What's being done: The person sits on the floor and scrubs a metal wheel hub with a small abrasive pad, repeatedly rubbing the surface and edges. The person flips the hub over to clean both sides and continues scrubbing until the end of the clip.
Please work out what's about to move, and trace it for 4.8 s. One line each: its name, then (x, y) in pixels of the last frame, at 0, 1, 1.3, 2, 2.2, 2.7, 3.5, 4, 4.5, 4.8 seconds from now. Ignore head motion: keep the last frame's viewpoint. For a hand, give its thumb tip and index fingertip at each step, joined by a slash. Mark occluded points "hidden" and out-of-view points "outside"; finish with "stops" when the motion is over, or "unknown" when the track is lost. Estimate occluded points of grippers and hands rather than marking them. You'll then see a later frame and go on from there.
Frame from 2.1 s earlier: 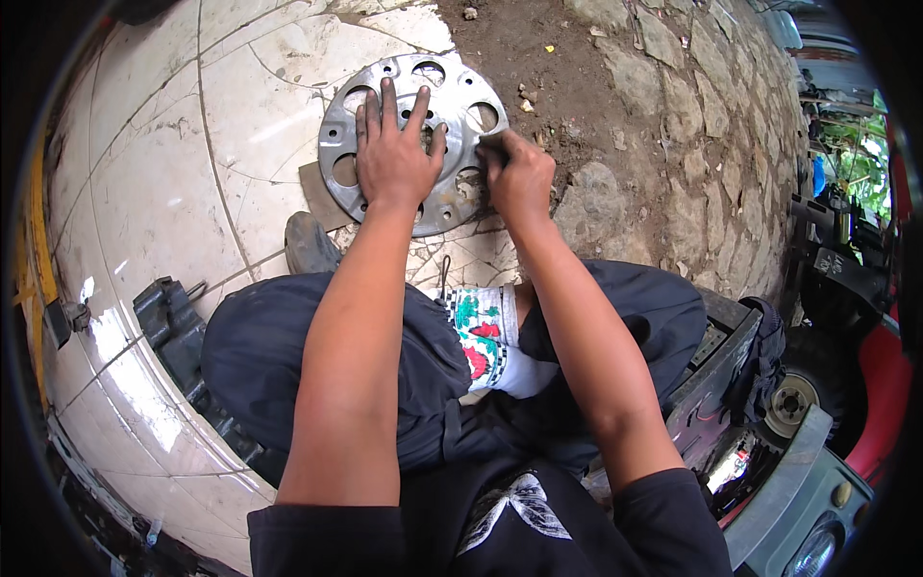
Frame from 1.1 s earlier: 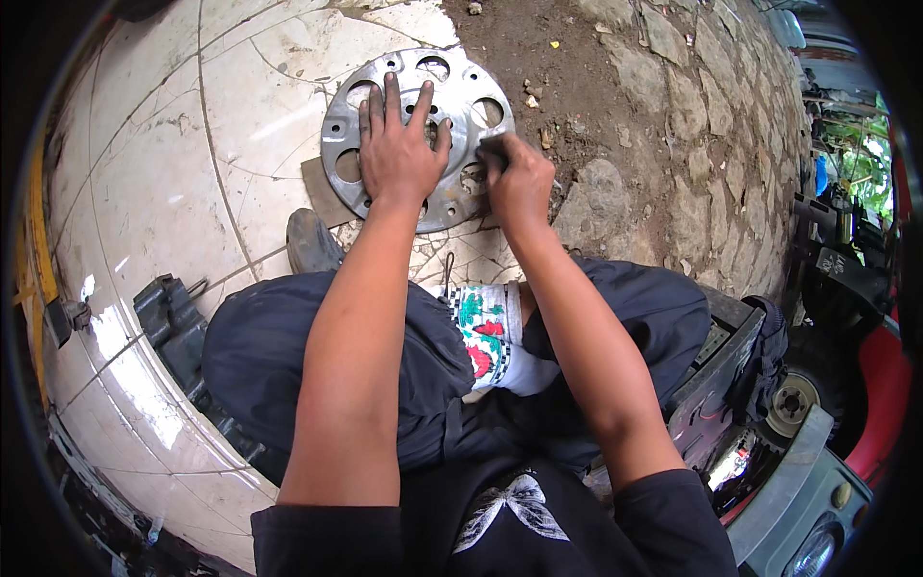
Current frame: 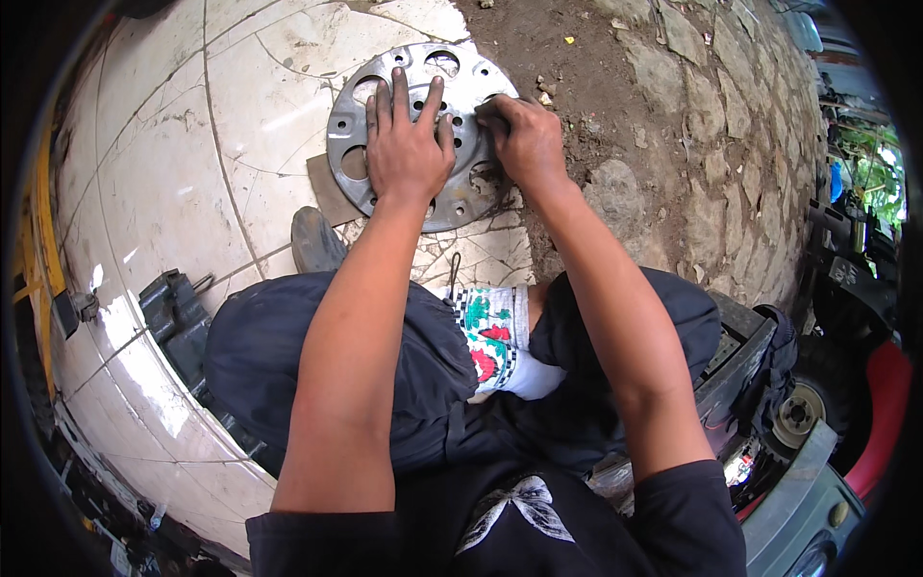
small brown abrasive pad: (486, 113) (486, 135) (475, 113) (497, 148) (540, 130) (533, 126) (530, 114) (526, 108) (527, 131) (528, 137)
right hand: (486, 124)/(485, 117) (485, 131)/(486, 128) (473, 114)/(476, 111) (496, 144)/(499, 139) (533, 135)/(540, 123) (523, 129)/(531, 115) (523, 123)/(524, 112) (526, 112)/(526, 104) (527, 133)/(528, 125) (528, 136)/(530, 127)

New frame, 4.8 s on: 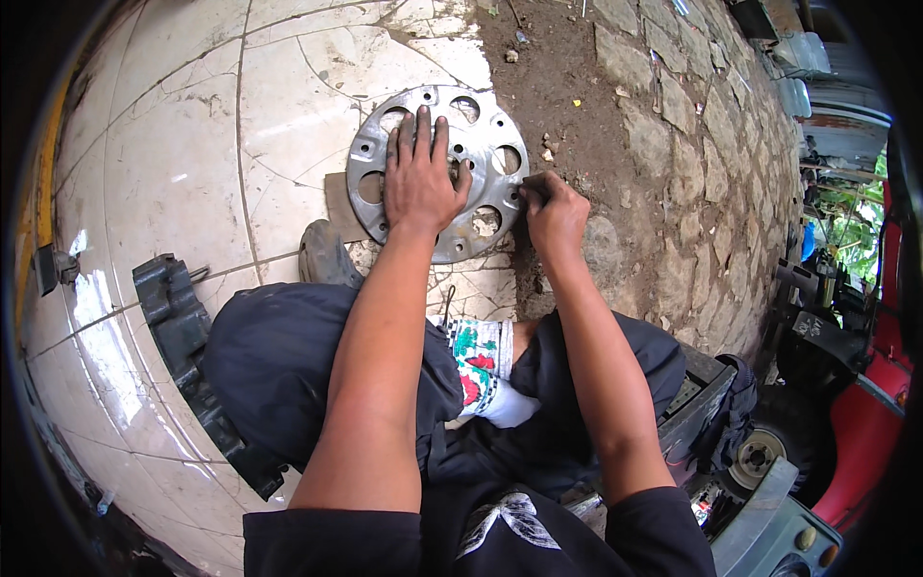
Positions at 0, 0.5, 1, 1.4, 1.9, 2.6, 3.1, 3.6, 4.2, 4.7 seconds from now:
small brown abrasive pad: (529, 188) (536, 175) (534, 182) (519, 185) (514, 192) (515, 185) (514, 188) (508, 200) (511, 189) (527, 203)
right hand: (530, 186)/(533, 178) (535, 175)/(535, 170) (533, 180)/(531, 173) (519, 186)/(517, 181) (512, 190)/(514, 184) (516, 193)/(516, 190) (513, 189)/(514, 190) (511, 202)/(512, 199) (512, 200)/(515, 196) (525, 208)/(522, 202)

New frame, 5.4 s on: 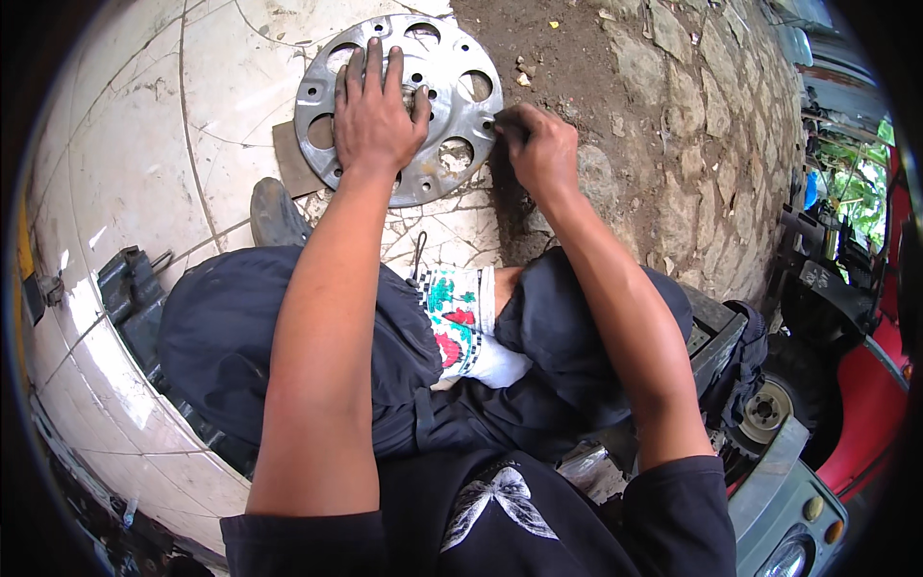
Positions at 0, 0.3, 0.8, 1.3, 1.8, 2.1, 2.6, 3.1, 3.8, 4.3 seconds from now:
small brown abrasive pad: (506, 123) (503, 121) (501, 122) (505, 121) (505, 116) (497, 125) (489, 124) (484, 113) (483, 119) (475, 131)
right hand: (502, 129)/(501, 119) (500, 124)/(498, 117) (502, 123)/(501, 121) (500, 124)/(501, 117) (499, 119)/(502, 112) (497, 129)/(497, 121) (487, 128)/(487, 118) (484, 116)/(481, 112) (483, 120)/(481, 116) (478, 121)/(477, 119)

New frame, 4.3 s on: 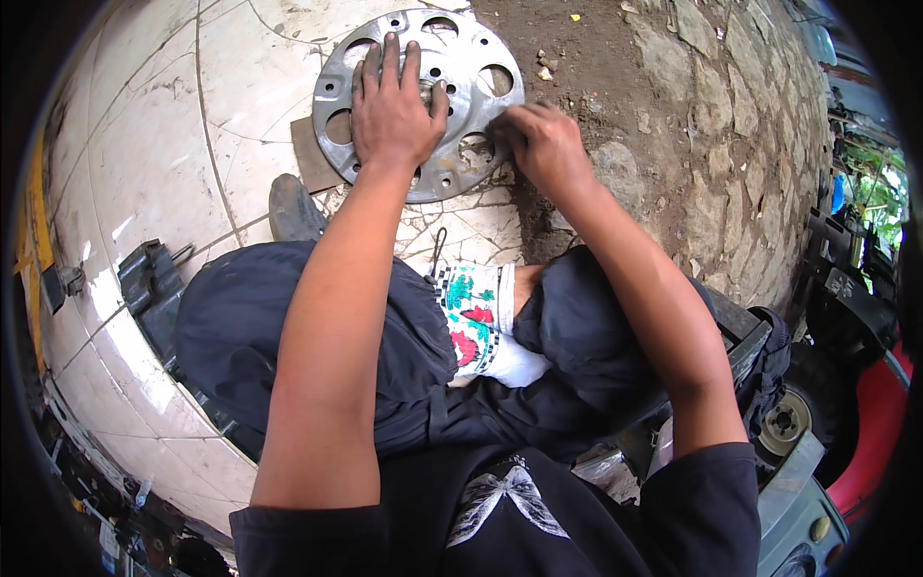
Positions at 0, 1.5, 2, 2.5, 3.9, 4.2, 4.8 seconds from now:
small brown abrasive pad: (499, 131) (551, 152) (505, 191) (494, 185) (482, 179) (479, 174) (459, 165)
left hand: (438, 85)/(411, 42) (465, 214)/(450, 171) (476, 206)/(471, 172) (459, 197)/(460, 168) (462, 189)/(444, 159) (484, 204)/(455, 157) (419, 161)/(425, 144)
right hand: (502, 121)/(501, 119) (537, 157)/(530, 131) (520, 199)/(494, 176) (509, 180)/(503, 160) (498, 182)/(487, 163) (511, 168)/(490, 176) (499, 177)/(509, 144)

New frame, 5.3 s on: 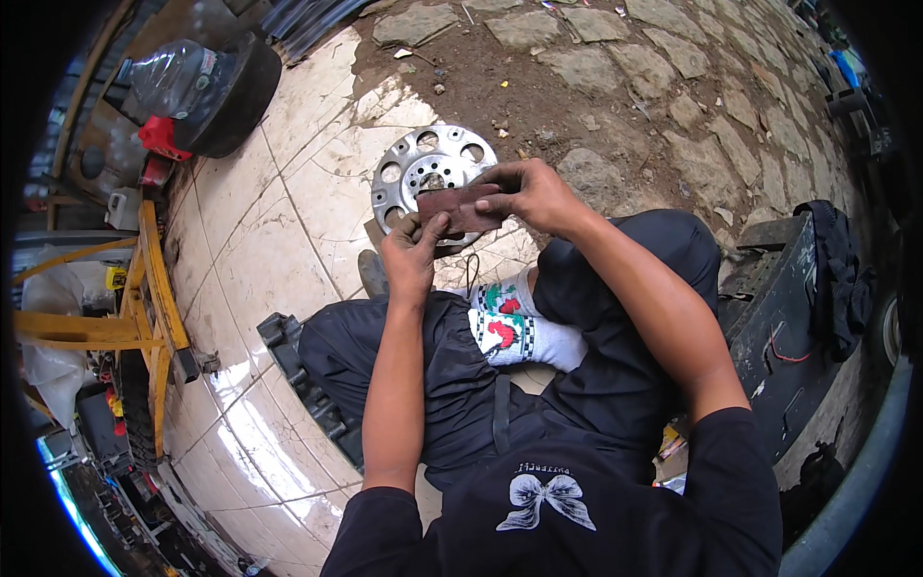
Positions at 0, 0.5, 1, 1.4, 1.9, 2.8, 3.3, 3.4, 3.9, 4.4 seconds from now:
small brown abrasive pad: (460, 209) (456, 208) (465, 201) (476, 200) (474, 192) (469, 202) (468, 211) (469, 208) (478, 204) (483, 232)
left hand: (441, 216)/(440, 208) (441, 216)/(438, 218) (451, 219)/(445, 216) (463, 224)/(454, 208) (474, 224)/(467, 198) (472, 222)/(463, 198) (467, 227)/(461, 210) (470, 225)/(465, 209) (471, 231)/(466, 216) (473, 240)/(472, 233)
right hand: (479, 208)/(474, 187) (471, 213)/(471, 195) (478, 208)/(481, 187) (475, 213)/(482, 190) (471, 191)/(467, 187) (462, 213)/(466, 184) (470, 209)/(468, 196) (470, 206)/(470, 195) (467, 213)/(480, 206) (470, 221)/(483, 220)

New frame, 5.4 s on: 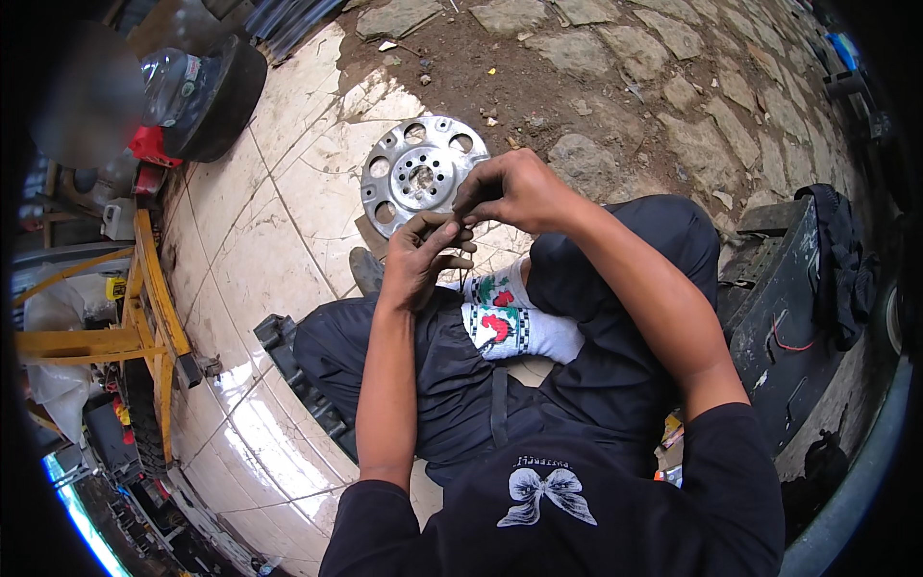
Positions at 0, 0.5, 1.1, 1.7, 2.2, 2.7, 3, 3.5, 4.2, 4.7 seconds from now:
small brown abrasive pad: (463, 218) (472, 166) (500, 169) (505, 191) (502, 189) (496, 170) (496, 184) (498, 167) (483, 178) (478, 185)
left hand: (455, 227)/(457, 217) (475, 178)/(470, 169) (446, 165)/(425, 141) stops
right hand: (471, 218)/(459, 202) (471, 155)/(464, 139) (499, 176)/(500, 162) (500, 184)/(499, 174) (501, 194)/(500, 185) (494, 174)/(496, 163) (491, 191)/(494, 179) (497, 171)/(498, 159) (483, 177)/(484, 168) (477, 186)/(476, 175)

